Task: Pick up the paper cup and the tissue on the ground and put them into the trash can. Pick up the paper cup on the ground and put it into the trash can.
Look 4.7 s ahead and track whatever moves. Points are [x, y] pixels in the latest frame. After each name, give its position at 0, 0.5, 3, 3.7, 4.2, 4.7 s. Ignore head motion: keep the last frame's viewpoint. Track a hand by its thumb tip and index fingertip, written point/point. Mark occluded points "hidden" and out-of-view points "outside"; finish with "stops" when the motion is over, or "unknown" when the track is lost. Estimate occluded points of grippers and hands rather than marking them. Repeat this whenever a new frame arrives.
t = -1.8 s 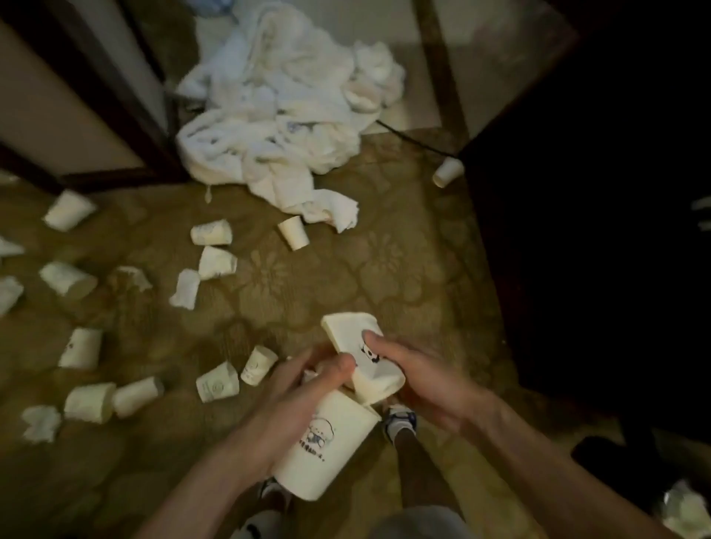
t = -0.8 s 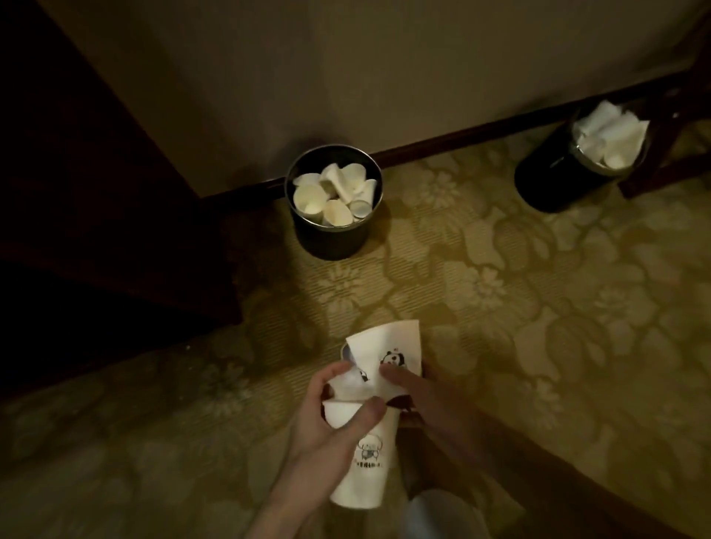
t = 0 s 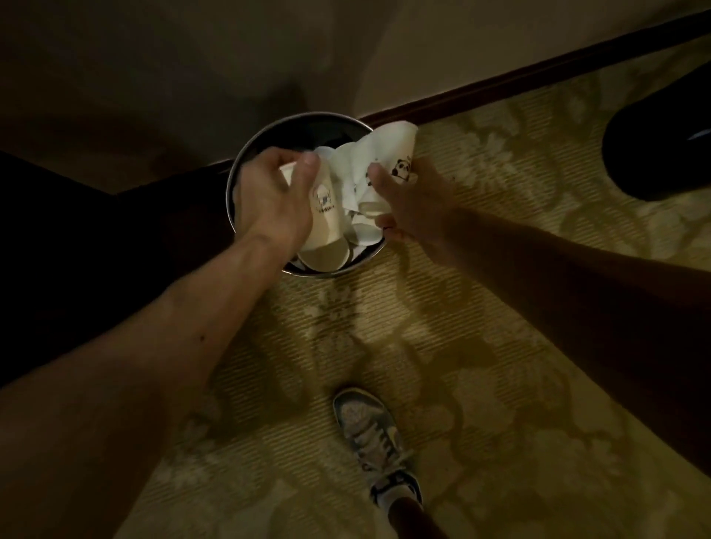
white paper cup with panda print: [388, 162] [373, 186] hidden hidden hidden hidden
left hand: [306, 146]/[305, 153] [280, 192]/[267, 180] unknown
right hand: [368, 167]/[388, 166] [381, 243]/[399, 205] outside outside outside outside

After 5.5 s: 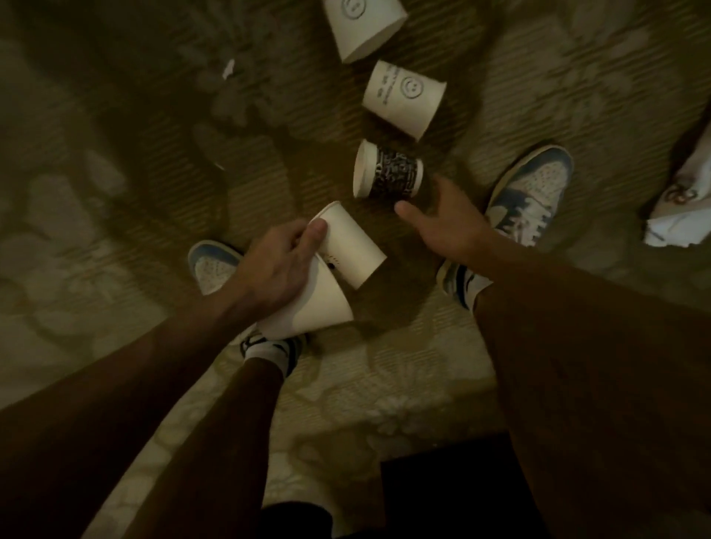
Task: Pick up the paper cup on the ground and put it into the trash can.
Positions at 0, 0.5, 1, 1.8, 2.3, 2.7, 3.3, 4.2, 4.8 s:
white paper cup with small mark: [308, 303] [281, 296] [21, 235] hidden hidden hidden hidden hidden hidden
white paper cup: [349, 244] [290, 237] hidden hidden hidden hidden hidden hidden hidden
black patterned paper cup: [388, 172] [358, 151] outside hidden hidden hidden hidden hidden hidden
left hand: [321, 217]/[326, 249] [267, 217]/[281, 247] outside unknown
right hand: [394, 201]/[423, 175] [358, 183]/[386, 144] outside/[363, 101] unknown

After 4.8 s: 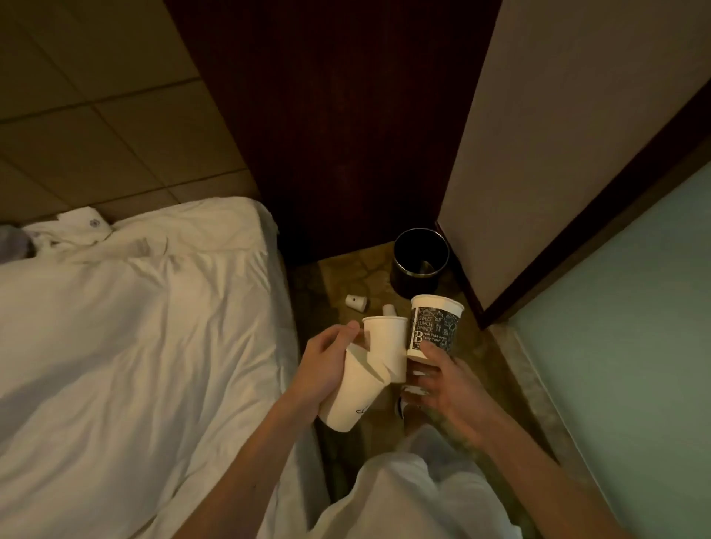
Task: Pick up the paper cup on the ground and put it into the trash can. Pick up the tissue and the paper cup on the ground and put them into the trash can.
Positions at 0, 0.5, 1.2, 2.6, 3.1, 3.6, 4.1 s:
white paper cup with small mark: [354, 389] [404, 262] [411, 260] hidden hidden hidden hidden
white paper cup: [387, 346] [419, 240] [419, 246] hidden hidden hidden hidden
black patterned paper cup: [433, 329] [449, 239] [433, 252] hidden hidden hidden hidden
white paper cup with black-nosed bear print: [355, 302] [355, 302] [355, 302] [368, 308] [391, 298] [412, 251] hidden
white paper cup with line drawing: [389, 310] [389, 310] [389, 310] [390, 313] [409, 293] [427, 254] hidden
left hand: [355, 324]/[366, 340] [400, 228]/[408, 243] [408, 233]/[411, 241] [379, 302]/[376, 302] [403, 296]/[401, 284] [422, 251]/[424, 238] [424, 256]/[424, 257]
right hand: [418, 347]/[411, 347] [440, 243]/[434, 256] [429, 247]/[423, 261] [385, 315]/[391, 304] [408, 296]/[413, 284] [424, 260]/[433, 250] [430, 268]/[434, 264]

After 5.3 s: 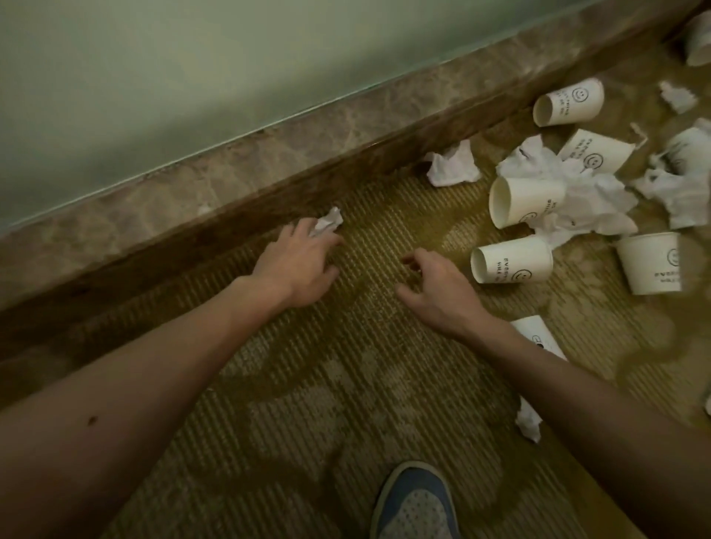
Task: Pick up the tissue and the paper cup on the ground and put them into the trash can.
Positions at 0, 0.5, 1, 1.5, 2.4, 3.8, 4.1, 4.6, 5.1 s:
small white tissue scrap: [327, 223] [413, 281] [476, 357] hidden hidden hidden hidden hidden hidden
white paper cup with black-nosed bear print: [538, 337] [538, 337] [529, 349] [526, 337] [537, 388] [314, 337] hidden hidden hidden
white smiley paper cup: [513, 262] [513, 262] [513, 262] [513, 262] [513, 262] [371, 224] hidden hidden hidden
left hand: [338, 267]/[340, 236] [412, 291]/[415, 265] [484, 347]/[484, 341] [444, 329]/[463, 326] [493, 322]/[503, 361] [380, 241]/[365, 238] unknown
right hand: [392, 283]/[398, 257] [408, 299]/[403, 262] [508, 361]/[548, 316] [537, 322]/[541, 322] [543, 368]/[501, 360] [394, 233]/[406, 218] unknown

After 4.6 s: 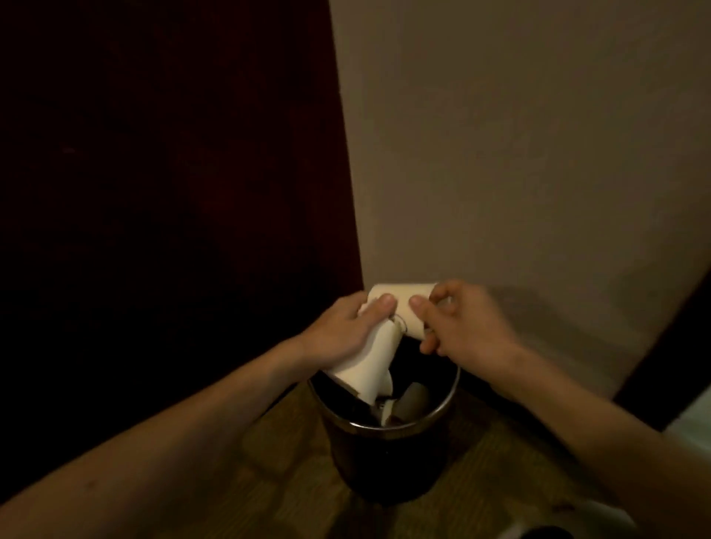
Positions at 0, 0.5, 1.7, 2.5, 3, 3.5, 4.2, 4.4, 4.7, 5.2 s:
white paper cup with black-nosed bear print: [367, 358] [375, 396] hidden hidden hidden hidden hidden hidden hidden hidden
white smiley paper cup: [403, 308] [410, 363] hidden hidden hidden hidden hidden hidden hidden hidden
left hand: [395, 289]/[394, 312] [398, 348]/[388, 356] unknown
right hand: [411, 295]/[421, 307] [406, 351]/[420, 360] unknown

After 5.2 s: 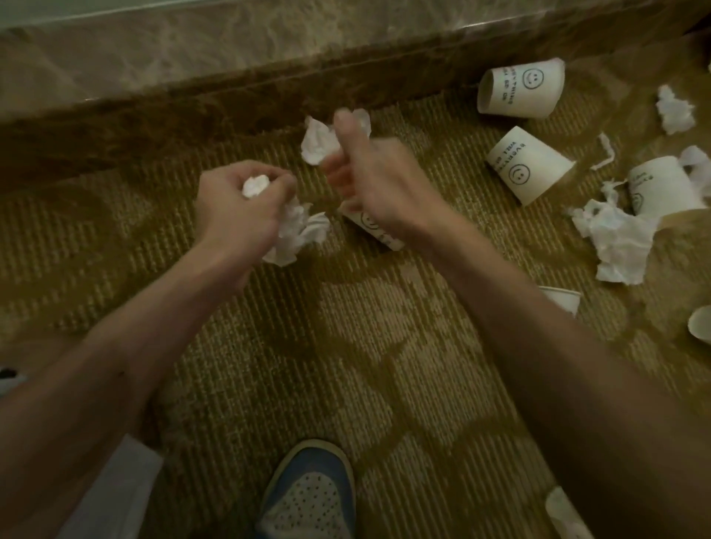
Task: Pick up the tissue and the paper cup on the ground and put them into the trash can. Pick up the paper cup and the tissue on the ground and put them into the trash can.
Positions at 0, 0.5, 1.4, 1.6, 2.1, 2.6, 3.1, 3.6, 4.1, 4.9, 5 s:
large crumpled white tissue: [287, 222] [282, 209] [286, 218] [257, 192] outside hidden hidden hidden hidden hidden hidden
white smiley paper cup: [372, 226] [372, 226] [372, 226] [378, 197] outside hidden hidden hidden hidden hidden hidden
left hand: [292, 172]/[296, 179] [284, 157]/[278, 147] [318, 181]/[310, 195] [290, 173]/[269, 179] outside unknown
right hand: [339, 110]/[321, 189] [282, 136]/[313, 141] [350, 206]/[349, 172] [351, 199]/[390, 149] outside unknown

